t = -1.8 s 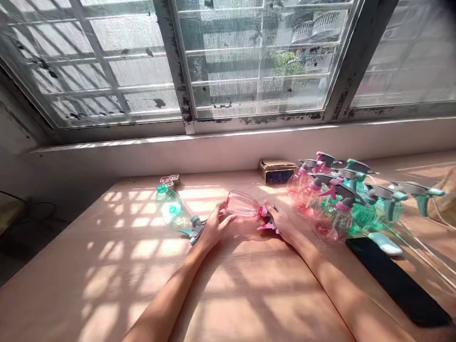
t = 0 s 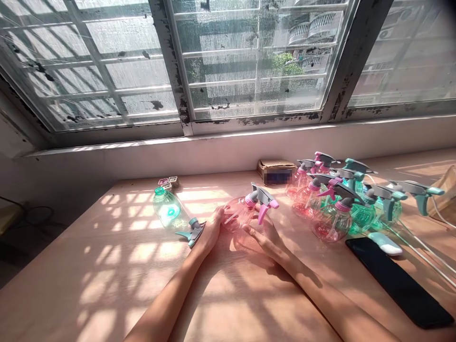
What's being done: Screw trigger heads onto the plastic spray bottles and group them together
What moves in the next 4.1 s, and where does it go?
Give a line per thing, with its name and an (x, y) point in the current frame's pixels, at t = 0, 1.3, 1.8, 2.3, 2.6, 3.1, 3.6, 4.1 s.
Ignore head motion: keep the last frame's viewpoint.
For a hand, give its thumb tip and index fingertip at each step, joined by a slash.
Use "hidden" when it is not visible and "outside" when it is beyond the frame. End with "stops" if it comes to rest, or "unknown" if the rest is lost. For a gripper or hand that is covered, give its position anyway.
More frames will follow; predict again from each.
pink spray bottle with pink and grey trigger: (242, 211) (289, 208) (290, 210) stops
clear green plastic bottle: (167, 208) (163, 205) (170, 207) (202, 210) (207, 201) (196, 190) (198, 197) (220, 206)
teal and grey trigger head: (195, 232) (195, 232) (195, 232) (223, 237) (244, 219) (250, 215) (259, 208) (255, 216)
left hand: (231, 210)/(235, 208) (173, 202)/(163, 193) (176, 213)/(169, 205) (208, 221)/(201, 207) (212, 211)/(205, 198) (192, 197)/(193, 192) (188, 194)/(193, 192) (207, 205)/(210, 200)
right hand: (243, 223)/(243, 214) (278, 208)/(299, 192) (280, 217)/(301, 203) (219, 239)/(228, 225) (242, 219)/(242, 212) (245, 214)/(247, 205) (258, 205)/(258, 199) (249, 213)/(248, 211)

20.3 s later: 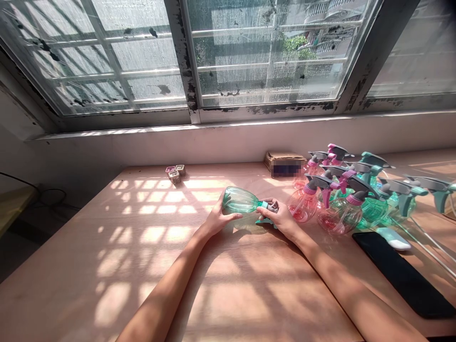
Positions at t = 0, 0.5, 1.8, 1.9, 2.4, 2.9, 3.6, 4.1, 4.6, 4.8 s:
left hand: (242, 209)/(241, 196) (242, 209)/(240, 197) (240, 207)/(239, 197) (240, 207)/(240, 198) (239, 205)/(239, 197) (240, 207)/(240, 197) (238, 206)/(236, 193) (237, 204)/(235, 192) (234, 202)/(233, 195) (232, 201)/(232, 195)

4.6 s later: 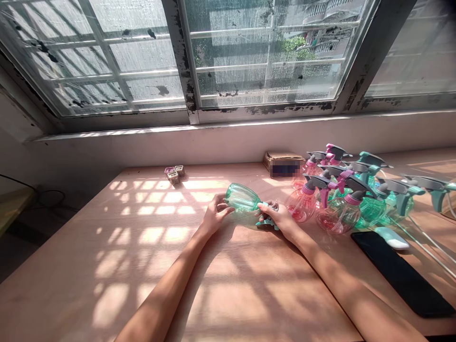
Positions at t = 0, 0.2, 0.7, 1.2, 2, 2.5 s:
clear green plastic bottle: (242, 198) (241, 199) (242, 198) (236, 207) (232, 212) (234, 211)
teal and grey trigger head: (269, 212) (268, 212) (269, 211) (264, 215) (259, 220) (263, 218)
left hand: (233, 203)/(232, 196) (231, 201)/(231, 196) (233, 202)/(232, 195) (227, 199)/(227, 193) stops
right hand: (258, 205)/(256, 205) (256, 207)/(255, 206) (256, 206)/(255, 207) (256, 207)/(254, 211) (246, 226)/(250, 217) (252, 213)/(260, 217)

